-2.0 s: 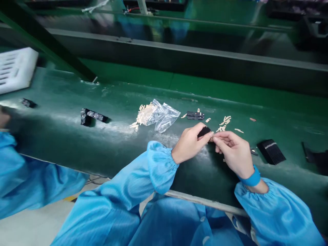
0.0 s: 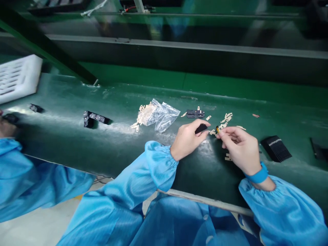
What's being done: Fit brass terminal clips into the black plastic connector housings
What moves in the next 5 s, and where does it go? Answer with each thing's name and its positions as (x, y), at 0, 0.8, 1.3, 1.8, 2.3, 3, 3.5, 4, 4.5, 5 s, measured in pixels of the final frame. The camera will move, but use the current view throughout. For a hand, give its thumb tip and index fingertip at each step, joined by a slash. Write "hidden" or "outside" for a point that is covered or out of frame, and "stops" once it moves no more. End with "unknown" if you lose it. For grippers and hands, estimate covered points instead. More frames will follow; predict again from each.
black plastic connector housing: (201, 128) (206, 137) (204, 135) (206, 132) (209, 135) (198, 131) (200, 131) (200, 131) (194, 130) (201, 130)
brass terminal clip with thin black strip: (218, 131) (215, 137) (215, 135) (221, 129) (217, 137) (216, 131) (216, 131) (217, 130) (217, 130) (222, 123)
left hand: (207, 132)/(208, 129) (210, 140)/(212, 138) (210, 137)/(212, 136) (212, 137)/(209, 129) (213, 140)/(209, 132) (207, 132)/(205, 123) (207, 132)/(209, 122) (208, 133)/(209, 122) (205, 132)/(202, 124) unknown
right hand: (220, 134)/(220, 135) (218, 139)/(214, 139) (221, 134)/(220, 136) (225, 131)/(224, 129) (218, 135)/(220, 145) (215, 130)/(217, 132) (214, 131)/(215, 133) (214, 132)/(216, 132) (216, 131)/(217, 132) (221, 129)/(222, 126)

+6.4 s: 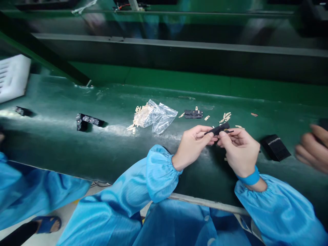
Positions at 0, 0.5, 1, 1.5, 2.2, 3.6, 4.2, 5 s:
black plastic connector housing: (218, 129) (218, 130) (218, 129) (217, 130) (216, 129) (214, 133) (216, 135) (215, 137)
brass terminal clip with thin black strip: (228, 132) (228, 133) (227, 133) (227, 132) (238, 126) hidden hidden hidden
left hand: (217, 134)/(213, 131) (217, 134)/(214, 132) (217, 134)/(214, 131) (217, 134)/(214, 132) (216, 134)/(214, 131) (214, 138)/(210, 137) (218, 141)/(211, 140) (215, 142)/(214, 139)
right hand: (220, 133)/(224, 135) (220, 132)/(225, 135) (220, 132)/(224, 135) (220, 132)/(224, 135) (233, 129)/(239, 120) (219, 136)/(220, 134) (220, 137)/(222, 138) (222, 135)/(224, 138)

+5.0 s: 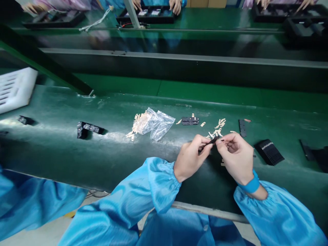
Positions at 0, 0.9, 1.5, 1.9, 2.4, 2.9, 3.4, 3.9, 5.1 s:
black plastic connector housing: (211, 142) (214, 141) (212, 143) (214, 148) (211, 146) (211, 146) (212, 144) (214, 145) (214, 147)
left hand: (211, 147)/(210, 145) (217, 146)/(209, 145) (217, 144)/(210, 146) (218, 149)/(212, 152) (215, 147)/(210, 151) (214, 146)/(210, 150) (214, 143)/(208, 148) (214, 146)/(211, 148) (215, 145)/(213, 150)
right hand: (217, 141)/(220, 143) (218, 140)/(221, 142) (224, 137)/(221, 137) (219, 143)/(220, 143) (216, 145)/(218, 142) (216, 143)/(217, 141) (224, 141)/(225, 141) (223, 140)/(225, 144) (224, 135)/(212, 142)

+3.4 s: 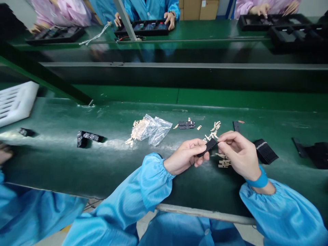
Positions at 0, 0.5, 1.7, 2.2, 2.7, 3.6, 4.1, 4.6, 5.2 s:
black plastic connector housing: (236, 127) (236, 127) (236, 127) (236, 127) (236, 127) (208, 141) (205, 146) (207, 148) (207, 149)
left hand: (209, 145)/(205, 150) (209, 148)/(207, 150) (210, 148)/(209, 152) (209, 145)/(206, 149) (203, 139)/(206, 146) (209, 144)/(203, 143) (207, 142)/(204, 151) (209, 145)/(211, 157) (208, 142)/(204, 151)
right hand: (219, 143)/(220, 142) (218, 142)/(220, 146) (219, 137)/(208, 144) (214, 140)/(208, 140) (235, 125)/(230, 127) (209, 147)/(210, 149) (217, 144)/(210, 133) (209, 147)/(206, 140) (213, 144)/(215, 151)

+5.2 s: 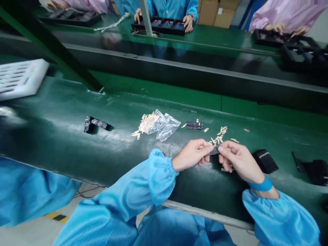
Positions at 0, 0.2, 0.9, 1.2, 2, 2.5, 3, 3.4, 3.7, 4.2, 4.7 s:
black plastic connector housing: (214, 150) (223, 137) hidden hidden hidden hidden hidden hidden hidden hidden hidden
black plastic connector housing: (194, 124) (194, 124) (195, 124) (196, 124) (204, 146) (204, 146) (202, 148) (202, 144) (201, 147) (203, 139) (202, 148)
brass terminal clip with thin black strip: hidden hidden hidden hidden (227, 158) (215, 147) (213, 146) (213, 144) (211, 148) (212, 143) (211, 146)
left hand: (215, 144)/(209, 153) (207, 135)/(209, 146) (194, 127)/(196, 123) (192, 126)/(194, 125) (207, 144)/(204, 140) (212, 146)/(212, 147) (208, 146)/(212, 145) (209, 146)/(213, 144) (206, 146)/(209, 147) (207, 144)/(210, 138) (208, 147)/(210, 146)
right hand: (219, 147)/(220, 154) (233, 136)/(232, 142) (235, 137)/(229, 139) (247, 133)/(241, 135) (229, 158)/(234, 162) (216, 148)/(216, 149) (214, 148)/(213, 149) (214, 147)/(213, 147) (213, 149)/(213, 150) (214, 147)/(214, 148) (213, 149)/(211, 149)

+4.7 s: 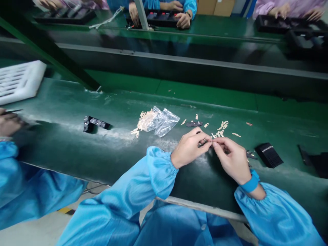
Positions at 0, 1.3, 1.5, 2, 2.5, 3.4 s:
black plastic connector housing: (203, 142) (202, 139) (201, 132) (206, 135) (214, 137) (214, 139)
brass terminal clip with thin black strip: (213, 141) (216, 144) (225, 135) (219, 142) (225, 140) (223, 142)
left hand: (209, 141)/(211, 141) (213, 146)/(211, 136) (205, 133)/(209, 122) (207, 131)/(205, 130) (210, 139)/(215, 134) (212, 144)/(217, 135)
right hand: (215, 143)/(212, 143) (218, 142)/(219, 147) (222, 138)/(224, 139) (217, 140)/(221, 143) (215, 140)/(220, 143) (214, 142)/(220, 146)

